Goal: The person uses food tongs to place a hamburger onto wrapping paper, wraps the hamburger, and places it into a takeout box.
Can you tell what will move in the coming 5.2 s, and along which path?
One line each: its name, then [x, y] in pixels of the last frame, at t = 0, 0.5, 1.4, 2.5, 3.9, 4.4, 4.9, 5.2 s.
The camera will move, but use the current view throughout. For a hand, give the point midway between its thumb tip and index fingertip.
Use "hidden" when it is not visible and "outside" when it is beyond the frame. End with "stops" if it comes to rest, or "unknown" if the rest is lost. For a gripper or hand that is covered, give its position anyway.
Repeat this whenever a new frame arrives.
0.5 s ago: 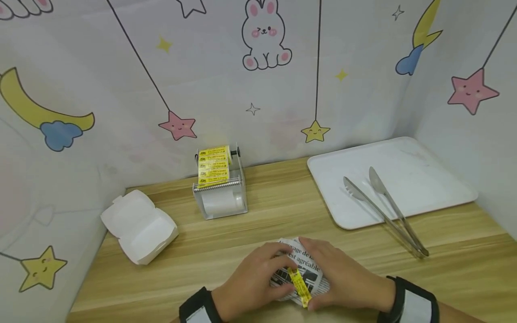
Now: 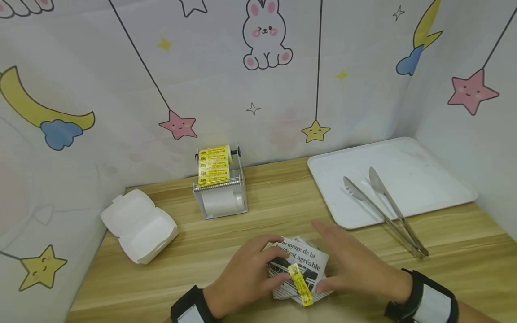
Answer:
white clamshell takeout box with green printed lid: [140, 226] [140, 226] [140, 226] [140, 225] [212, 271] [244, 268] [249, 267] [242, 253]
left hand: [284, 266] [238, 258] [162, 253] [146, 254] unknown
right hand: [306, 250] [330, 226] [225, 216] [177, 237] [244, 318] outside [280, 293] [298, 259]

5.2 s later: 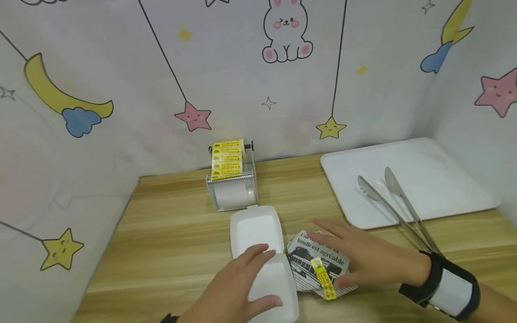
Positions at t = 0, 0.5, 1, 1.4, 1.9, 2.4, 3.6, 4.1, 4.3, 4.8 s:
hamburger wrapped in newsprint paper with yellow label: [319, 266] [320, 267] [319, 267] [317, 266] [287, 257] [256, 274] [266, 281] stops
left hand: [274, 271] [307, 261] [308, 263] [310, 263] [281, 250] [252, 271] [258, 279] [259, 277] [256, 268] [229, 228]
right hand: [311, 257] [317, 261] [316, 261] [316, 259] [287, 248] [262, 269] [281, 275] [278, 274] [277, 261] [273, 226]

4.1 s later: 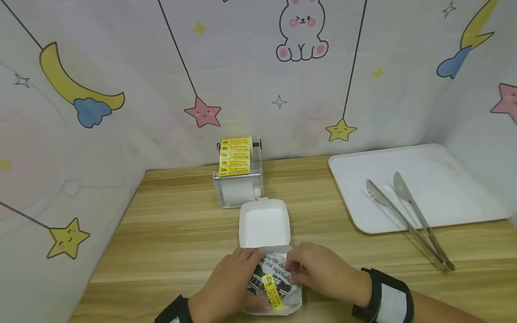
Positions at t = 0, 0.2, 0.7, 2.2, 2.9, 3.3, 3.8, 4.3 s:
white clamshell takeout box with green printed lid: [267, 250] [267, 250] [268, 254] [276, 257] [281, 264] [283, 259] [282, 257] [282, 254]
left hand: [264, 277] [261, 267] [235, 226] [238, 229] [246, 250] [249, 244] [259, 268] [259, 266]
right hand: [284, 274] [283, 262] [279, 226] [287, 224] [283, 245] [283, 246] [285, 245] [287, 253]

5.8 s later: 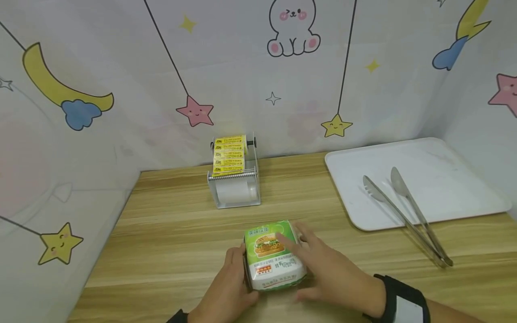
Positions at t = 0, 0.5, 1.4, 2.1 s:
left hand: [248, 267] [256, 258] stops

